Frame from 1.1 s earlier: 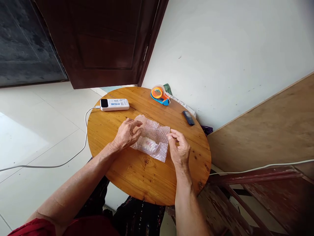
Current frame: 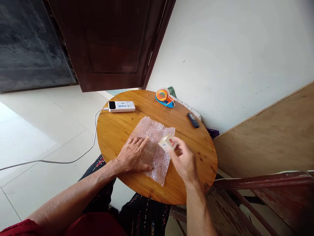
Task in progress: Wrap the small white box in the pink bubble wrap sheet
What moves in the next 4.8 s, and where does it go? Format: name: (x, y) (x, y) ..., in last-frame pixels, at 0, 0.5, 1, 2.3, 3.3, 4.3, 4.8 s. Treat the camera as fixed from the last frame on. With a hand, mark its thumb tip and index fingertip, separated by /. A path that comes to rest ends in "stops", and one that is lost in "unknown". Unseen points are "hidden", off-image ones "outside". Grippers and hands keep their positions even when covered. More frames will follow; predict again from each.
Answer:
pink bubble wrap sheet: (152, 148) (154, 148) (153, 145) (151, 145) (153, 140) (149, 143) (150, 146)
small white box: (167, 144) (187, 154) (193, 153) (193, 153) (193, 153) (158, 140) (157, 139)
left hand: (150, 169)/(149, 139) (150, 168)/(149, 141) (150, 163)/(151, 142) (155, 168)/(158, 156) (157, 169)/(159, 157) (155, 168)/(159, 157) (144, 159)/(147, 144)
right hand: (168, 147)/(170, 137) (182, 152)/(181, 142) (161, 142)/(159, 136) (172, 138)/(176, 129) (176, 133)/(171, 125) (156, 141)/(158, 129) (157, 144)/(158, 131)

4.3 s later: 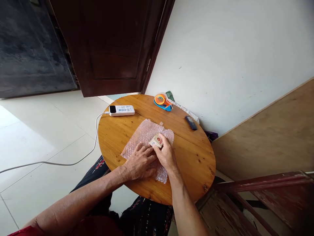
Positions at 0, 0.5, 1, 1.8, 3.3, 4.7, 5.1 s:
pink bubble wrap sheet: (148, 145) (149, 148) (149, 149) (150, 149) (156, 141) (153, 135) (157, 135)
left hand: (154, 169)/(158, 158) (144, 160)/(146, 146) (144, 161)/(146, 145) (134, 161)/(135, 163) (151, 143)/(150, 143) (136, 138)/(133, 137) (148, 140)/(148, 142)
right hand: (155, 143)/(156, 132) (156, 146)/(157, 133) (154, 150)/(151, 138) (154, 150)/(152, 138) (161, 146)/(161, 146) (150, 148)/(147, 144) (151, 148)/(149, 139)

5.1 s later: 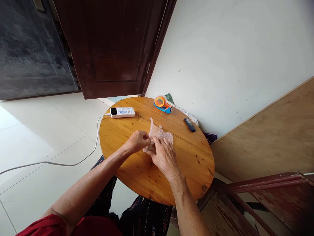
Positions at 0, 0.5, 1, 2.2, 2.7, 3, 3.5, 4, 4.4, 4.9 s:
pink bubble wrap sheet: (158, 136) (162, 144) (163, 145) (159, 144) (159, 141) (157, 141) (156, 140) (158, 141) (158, 142) (158, 138)
left hand: (149, 142)/(149, 143) (151, 146)/(154, 149) (154, 147)/(156, 148) (154, 148)/(159, 147) (154, 149)/(159, 149) (154, 149)/(161, 138) (154, 147)/(157, 137) (152, 149)/(157, 140) (151, 152)/(159, 143) (151, 152)/(160, 147)
right hand: (151, 150)/(149, 141) (170, 154)/(172, 146) (163, 150)/(173, 144) (160, 147)/(164, 141) (161, 141)/(165, 137) (159, 140)/(162, 135) (157, 149)/(158, 135) (167, 146)/(167, 138) (161, 139)/(162, 139) (157, 136)/(159, 136)

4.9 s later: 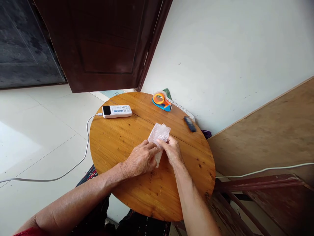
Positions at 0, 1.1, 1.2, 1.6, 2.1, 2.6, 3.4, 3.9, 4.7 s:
pink bubble wrap sheet: (158, 141) (156, 157) (155, 157) (152, 159) (155, 156) (156, 153) stops
left hand: (150, 157)/(161, 152) (152, 155)/(153, 150) (151, 155)/(152, 151) (147, 157)/(152, 152) (158, 162)/(156, 155) (156, 154)/(155, 137) (155, 153)/(156, 146) (155, 151)/(155, 146) (154, 153)/(155, 148)
right hand: (157, 139)/(159, 138) (159, 159)/(155, 157) (159, 162)/(154, 160) (157, 161)/(153, 158) (157, 154)/(155, 151) (163, 142)/(158, 142) (160, 141)/(156, 144) (161, 147)/(157, 147) (161, 158)/(155, 149)

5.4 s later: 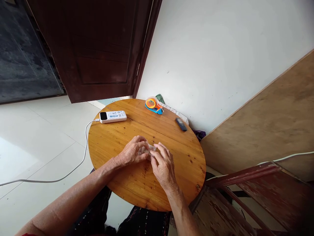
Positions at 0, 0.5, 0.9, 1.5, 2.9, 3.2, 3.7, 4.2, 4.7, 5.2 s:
left hand: (148, 154)/(148, 150) (148, 154)/(149, 150) (141, 146)/(145, 144) (145, 149)/(146, 148) (148, 155)/(151, 147) (149, 154)/(150, 149) (149, 153)/(151, 149) (149, 154)/(151, 150) (149, 154)/(151, 150) (139, 144)/(142, 143)
right hand: (154, 156)/(148, 152) (155, 156)/(147, 148) (164, 145)/(161, 145) (157, 136)/(157, 146) (153, 151)/(149, 152) (155, 157)/(149, 151) (153, 159)/(149, 151) (159, 154)/(151, 146) (158, 162)/(150, 150) (163, 152)/(161, 151)

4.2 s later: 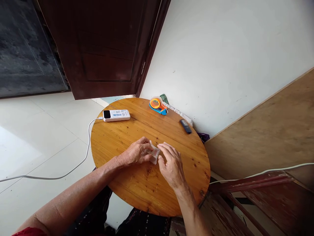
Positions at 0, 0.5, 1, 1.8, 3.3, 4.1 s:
left hand: (151, 156)/(154, 152) (152, 156)/(154, 152) (141, 145)/(145, 144) (148, 151)/(149, 150) (150, 145)/(148, 140) (156, 138)/(151, 139)
right hand: (162, 156)/(154, 148) (161, 165)/(153, 152) (167, 155)/(165, 153) (156, 155)/(153, 153) (169, 131)/(166, 134) (156, 140)/(157, 143)

